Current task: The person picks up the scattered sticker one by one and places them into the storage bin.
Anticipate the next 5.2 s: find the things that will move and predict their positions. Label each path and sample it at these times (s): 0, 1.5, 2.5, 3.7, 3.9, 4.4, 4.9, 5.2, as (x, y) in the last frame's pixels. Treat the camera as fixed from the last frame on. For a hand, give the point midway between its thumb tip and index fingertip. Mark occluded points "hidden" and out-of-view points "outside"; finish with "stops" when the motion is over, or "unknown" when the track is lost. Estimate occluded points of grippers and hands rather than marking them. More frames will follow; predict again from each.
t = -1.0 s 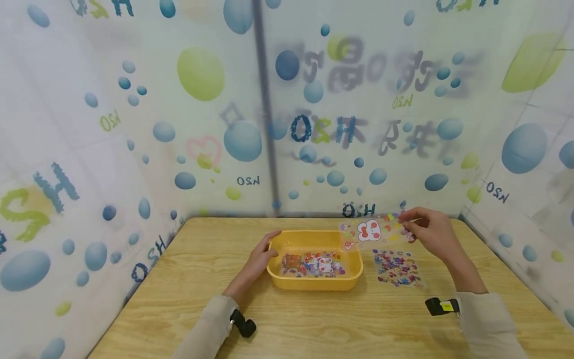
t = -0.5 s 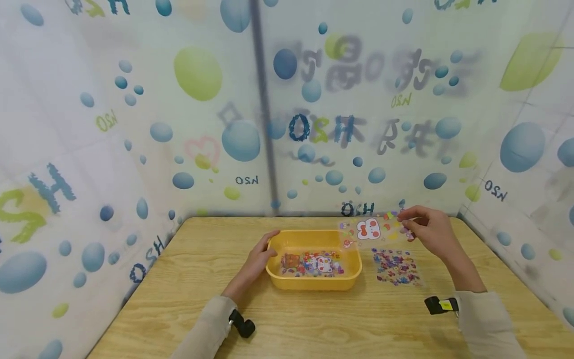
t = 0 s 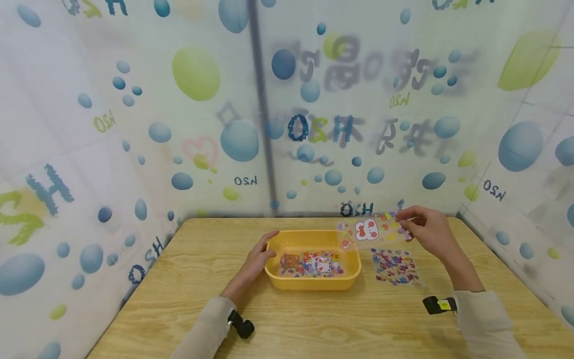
clear sticker sheet with large white and red cartoon character: (373, 229) (369, 233) (369, 234) (364, 241) (361, 245) (361, 243) (364, 239) (365, 236)
right hand: (395, 220) (391, 223) (390, 224) (382, 229) (378, 233) (379, 231) (383, 227) (385, 226)

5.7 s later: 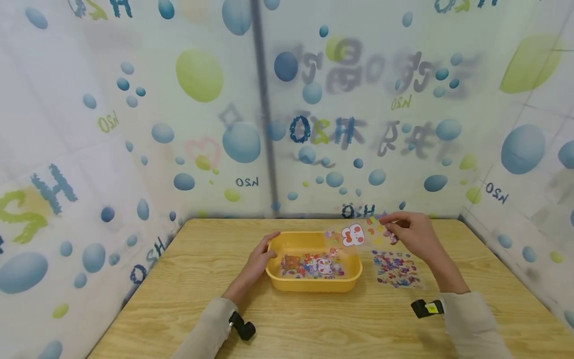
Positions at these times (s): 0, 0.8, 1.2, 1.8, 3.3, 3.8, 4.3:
clear sticker sheet with large white and red cartoon character: (360, 234) (316, 249) (308, 251) (313, 261) stops
right hand: (379, 224) (329, 236) (319, 240) (324, 248) (325, 260) (329, 243) (364, 235)

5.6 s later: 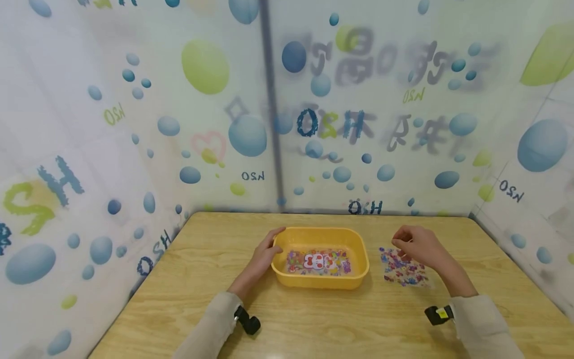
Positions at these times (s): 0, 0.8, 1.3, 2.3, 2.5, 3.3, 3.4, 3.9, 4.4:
right hand: (388, 243) (387, 246) (386, 249) (377, 259) stops

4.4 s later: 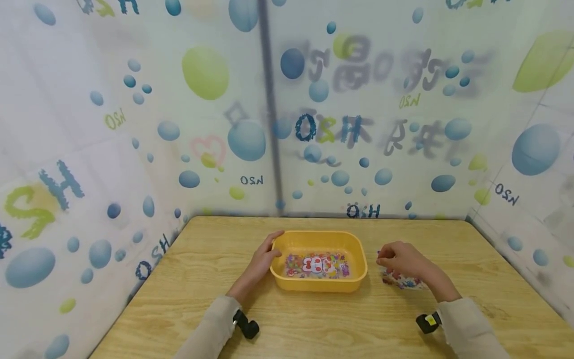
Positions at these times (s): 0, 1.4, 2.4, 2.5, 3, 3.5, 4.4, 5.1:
right hand: (373, 263) (366, 269) (372, 264) (375, 263) (406, 261) (415, 266) stops

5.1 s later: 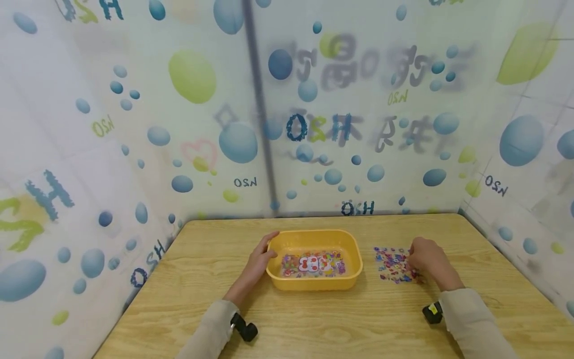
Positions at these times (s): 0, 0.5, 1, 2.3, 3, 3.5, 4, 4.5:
clear sticker sheet with small purple and blue stickers: (396, 259) (395, 259) (397, 258) (395, 256) (394, 252) (393, 251) stops
right hand: (409, 265) (406, 258) (402, 263) (407, 252) (401, 246) stops

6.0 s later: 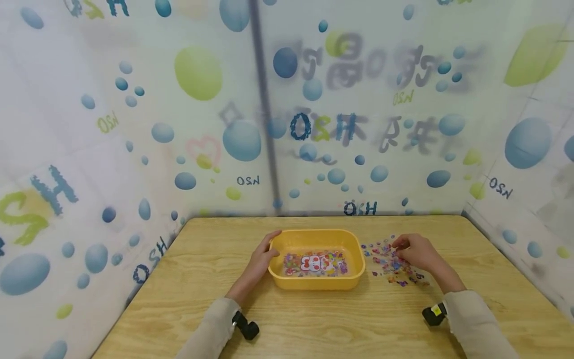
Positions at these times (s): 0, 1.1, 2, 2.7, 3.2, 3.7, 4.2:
clear sticker sheet with small purple and blue stickers: (383, 253) (383, 254) (384, 255) (382, 257) (381, 254) (383, 246) (384, 237)
right hand: (391, 251) (389, 252) (388, 253) (381, 256) (384, 253) (391, 242) (394, 234)

